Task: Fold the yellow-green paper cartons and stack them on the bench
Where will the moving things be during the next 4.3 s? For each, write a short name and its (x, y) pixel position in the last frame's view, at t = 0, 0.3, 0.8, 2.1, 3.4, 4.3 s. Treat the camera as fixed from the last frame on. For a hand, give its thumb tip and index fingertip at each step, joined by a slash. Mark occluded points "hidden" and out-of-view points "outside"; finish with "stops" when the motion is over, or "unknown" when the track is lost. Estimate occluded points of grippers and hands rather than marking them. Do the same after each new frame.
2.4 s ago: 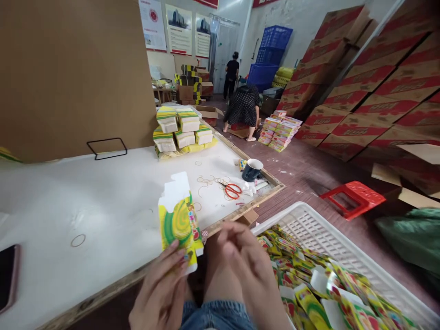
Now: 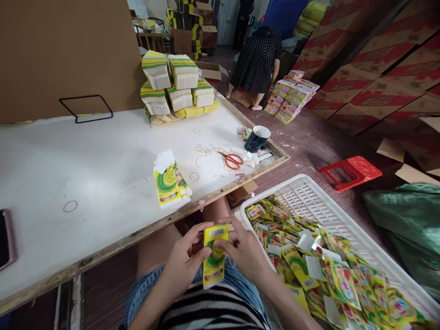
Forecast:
yellow-green paper carton: (167, 179) (167, 179) (166, 183) (195, 237) (212, 255) hidden
left hand: (211, 248)/(214, 226) (218, 250)/(220, 229) (170, 206)/(170, 191) (195, 247)/(207, 226) (210, 250)/(213, 225) (165, 205)/(173, 199)
right hand: (217, 241)/(215, 228) (224, 233)/(218, 228) (243, 214)/(238, 207) (207, 240)/(208, 236) (219, 240)/(216, 226) (230, 216)/(225, 214)

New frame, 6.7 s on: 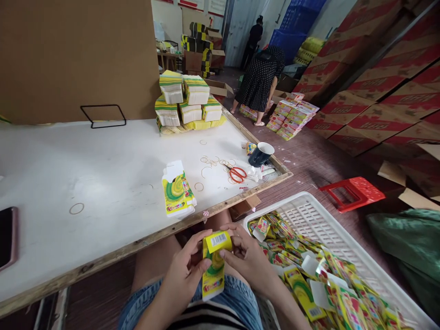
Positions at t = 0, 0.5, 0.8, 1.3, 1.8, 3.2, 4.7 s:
yellow-green paper carton: (175, 189) (175, 189) (175, 189) (179, 188) (214, 238) (227, 266) hidden
yellow-green paper carton: hidden hidden hidden hidden (179, 188) (179, 188) (188, 193)
left hand: (210, 258)/(211, 231) (213, 256)/(212, 229) (217, 255)/(220, 231) (176, 210)/(181, 206) (202, 256)/(200, 227) (223, 271)/(217, 232) (183, 225)/(194, 218)
right hand: (220, 250)/(218, 232) (220, 247)/(217, 239) (238, 240)/(232, 235) (248, 226)/(242, 223) (230, 234)/(224, 237) (236, 243)/(228, 237) (234, 227)/(224, 232)

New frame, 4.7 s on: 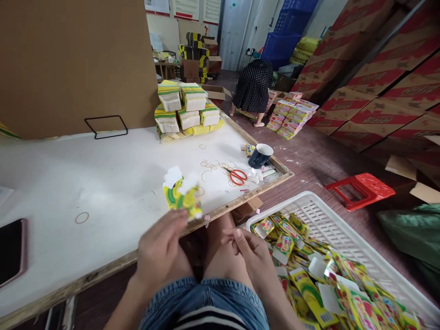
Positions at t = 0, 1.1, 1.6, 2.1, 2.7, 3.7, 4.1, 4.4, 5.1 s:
yellow-green paper carton: (188, 197) (214, 248) (219, 276) (220, 271) (226, 271) (264, 225) stops
yellow-green paper carton: hidden (177, 193) (177, 193) (177, 193) (177, 193) (211, 221) (205, 257) (202, 251) (203, 252)
left hand: (184, 229)/(194, 222) (210, 253)/(197, 225) (218, 272)/(215, 237) (218, 265)/(217, 237) (223, 266)/(220, 240) (194, 243)/(206, 239) (196, 258)/(207, 229) (199, 262)/(214, 238) (200, 263)/(211, 236)
right hand: (234, 230)/(225, 235) (223, 251)/(224, 231) (232, 244)/(224, 235) (226, 255)/(226, 243) (233, 247)/(230, 244) (227, 228)/(218, 228) (217, 252)/(217, 242) (215, 253)/(205, 246) (210, 255)/(205, 247)

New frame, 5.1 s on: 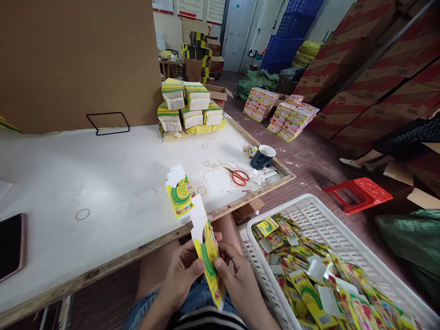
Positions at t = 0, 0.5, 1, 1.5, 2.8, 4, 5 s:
yellow-green paper carton: (207, 252) (211, 249) (208, 249) (217, 256) (224, 271) hidden hidden
left hand: (204, 264)/(214, 236) (207, 251)/(215, 243) (204, 245)/(213, 242) (211, 260)/(206, 235) (222, 262)/(222, 235) (190, 221)/(193, 213) (188, 223)/(195, 219)
right hand: (214, 255)/(207, 248) (218, 256)/(223, 278) (218, 255)/(228, 279) (229, 255)/(225, 237) (228, 248)/(222, 234) (207, 209)/(209, 198) (199, 200)/(199, 195)

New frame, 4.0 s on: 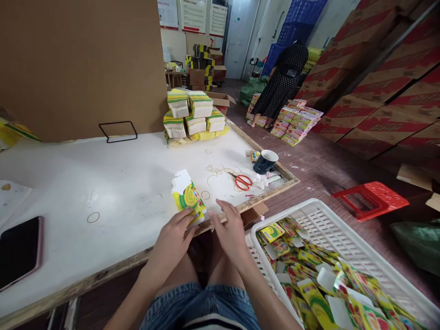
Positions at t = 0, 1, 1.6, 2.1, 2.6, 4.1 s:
yellow-green paper carton: (188, 199) (189, 198) (189, 197) (217, 226) (211, 250) (228, 274)
left hand: (195, 224)/(198, 217) (193, 227)/(200, 222) (189, 223)/(197, 218) (203, 254)/(199, 231) (209, 251)/(216, 234) (226, 271)/(228, 242)
right hand: (211, 213)/(213, 202) (203, 204)/(204, 199) (217, 206)/(209, 211) (232, 229)/(228, 226) (222, 254)/(218, 248) (235, 260)/(229, 243)

